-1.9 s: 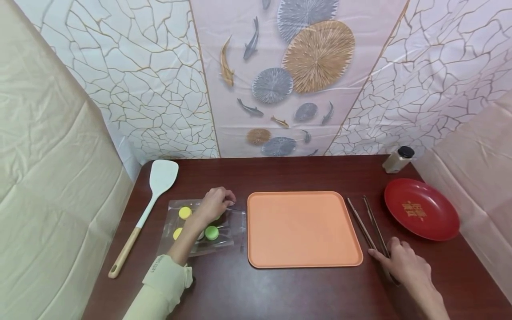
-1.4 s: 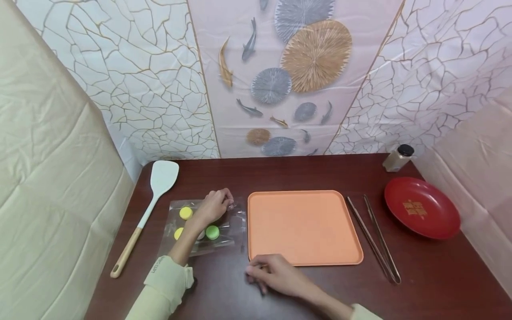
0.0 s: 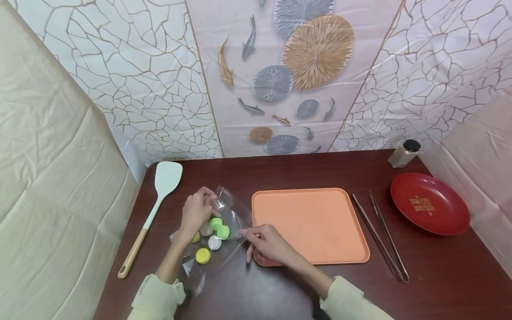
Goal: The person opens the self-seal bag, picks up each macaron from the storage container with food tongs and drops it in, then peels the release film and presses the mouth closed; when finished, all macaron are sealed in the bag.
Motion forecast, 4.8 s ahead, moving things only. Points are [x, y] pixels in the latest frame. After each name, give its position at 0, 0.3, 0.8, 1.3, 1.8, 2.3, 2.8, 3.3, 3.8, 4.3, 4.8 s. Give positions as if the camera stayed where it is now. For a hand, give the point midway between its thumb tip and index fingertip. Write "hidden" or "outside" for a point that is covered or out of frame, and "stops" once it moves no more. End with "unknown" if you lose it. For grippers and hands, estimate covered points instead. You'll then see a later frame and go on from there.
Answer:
clear self-seal bag of macarons: [211, 238] [217, 232] [217, 220] [221, 214] [220, 214] [218, 213] [208, 226] [214, 228] stops
left hand: [221, 197] [207, 195] [193, 196] [191, 193] [191, 197] [189, 197] [190, 194] [190, 197] stops
right hand: [245, 236] [250, 224] [254, 210] [256, 203] [255, 203] [247, 193] [196, 197] stops

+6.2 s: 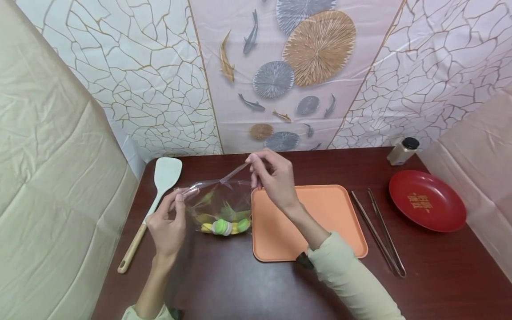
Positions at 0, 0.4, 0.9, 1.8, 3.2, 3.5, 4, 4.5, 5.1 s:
thin translucent release film strip: [234, 172] [256, 170] [280, 166] [350, 199] [364, 229] [365, 231] stops
right hand: [253, 160] [283, 154] [313, 148] [364, 183] [360, 200] [350, 187] [266, 188] [243, 186] [249, 184]

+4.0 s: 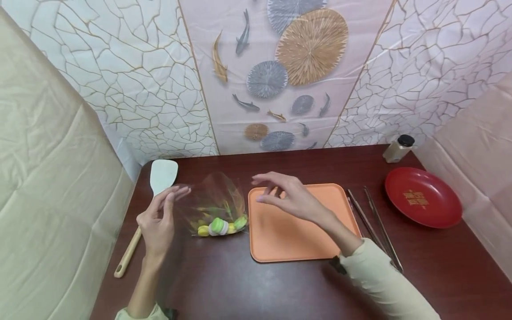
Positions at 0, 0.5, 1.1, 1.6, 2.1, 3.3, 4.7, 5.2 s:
clear self-seal bag of macarons: [215, 207] [215, 209] [215, 211] [214, 212] [214, 211] [212, 214] stops
left hand: [183, 190] [184, 192] [182, 192] [182, 198] [183, 202] [189, 201] [188, 204] [187, 205]
right hand: [261, 188] [238, 187] [244, 184] [245, 188] [245, 189] [230, 192] [233, 203] [243, 199]

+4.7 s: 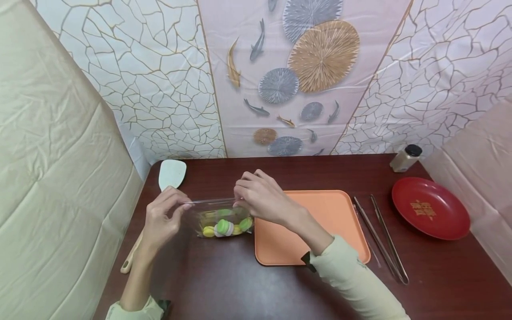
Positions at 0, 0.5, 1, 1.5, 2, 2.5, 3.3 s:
clear self-seal bag of macarons: [221, 217] [222, 217] [222, 221] [220, 252] [224, 228] stops
left hand: [198, 203] [196, 204] [194, 211] [190, 230] [202, 196] [211, 197] [214, 199]
right hand: [242, 204] [252, 200] [256, 208] [259, 230] [257, 198] [256, 197] [257, 189]

